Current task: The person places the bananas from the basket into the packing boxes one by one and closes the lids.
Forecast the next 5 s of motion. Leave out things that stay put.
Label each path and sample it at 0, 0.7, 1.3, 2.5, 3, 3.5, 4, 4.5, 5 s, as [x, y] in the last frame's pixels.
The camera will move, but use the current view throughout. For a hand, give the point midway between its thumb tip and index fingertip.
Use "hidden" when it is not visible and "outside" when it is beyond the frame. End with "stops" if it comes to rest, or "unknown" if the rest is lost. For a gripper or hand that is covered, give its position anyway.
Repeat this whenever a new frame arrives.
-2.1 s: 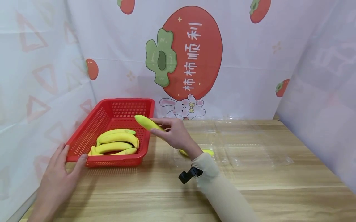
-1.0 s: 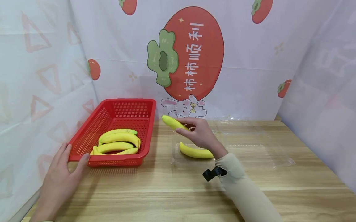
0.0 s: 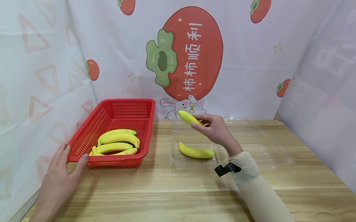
small yellow banana: [192, 120] [194, 123] [192, 130] [193, 143] stops
right hand: [191, 122] [192, 124] [190, 132] [192, 144] [192, 145] [191, 140] [188, 130] [186, 126] [186, 127]

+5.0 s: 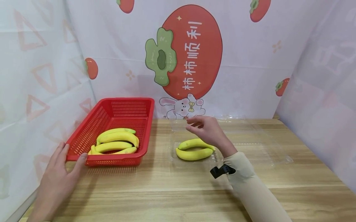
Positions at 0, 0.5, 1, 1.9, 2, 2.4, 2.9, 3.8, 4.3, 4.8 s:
right hand: [186, 126] [185, 126] [181, 125] [163, 121] [160, 121] [148, 121] [136, 124] [112, 131] [114, 131] [115, 130]

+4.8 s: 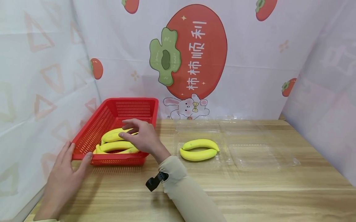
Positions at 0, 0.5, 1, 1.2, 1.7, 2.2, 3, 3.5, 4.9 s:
large yellow banana: [117, 136] [117, 136] [117, 136] [117, 136] [117, 136] [119, 136] [119, 136] [119, 135] [113, 127]
right hand: [119, 130] [119, 135] [119, 137] [119, 137] [122, 139] [127, 145] [129, 142] [128, 141] [126, 127]

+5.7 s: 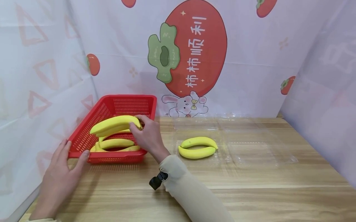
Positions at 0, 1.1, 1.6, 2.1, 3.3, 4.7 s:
large yellow banana: [116, 123] [118, 126] [122, 124] [132, 121] [171, 118] [198, 121]
right hand: [131, 120] [132, 121] [137, 120] [146, 117] [185, 116] [213, 120]

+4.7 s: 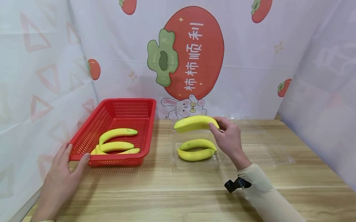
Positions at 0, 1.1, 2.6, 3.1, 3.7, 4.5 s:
large yellow banana: [196, 123] [192, 145] stops
left hand: [75, 149] [76, 148] [75, 148] [75, 149] [78, 146] [153, 121]
right hand: [211, 121] [204, 140] [212, 122] [213, 121] [213, 121] [217, 111]

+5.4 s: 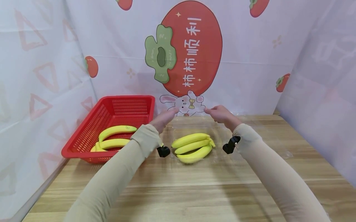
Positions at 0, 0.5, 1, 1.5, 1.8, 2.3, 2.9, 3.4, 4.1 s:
clear plastic clamshell box: [193, 141] [193, 141] [194, 139] [193, 133] [193, 131] [193, 131] [194, 133] [194, 138] [195, 143]
left hand: [175, 111] [178, 112] [178, 111] [173, 106] [172, 105] [172, 107] [176, 115] [176, 123] [174, 140]
right hand: [207, 111] [207, 113] [210, 110] [217, 105] [218, 104] [219, 103] [227, 108] [228, 118] [232, 135]

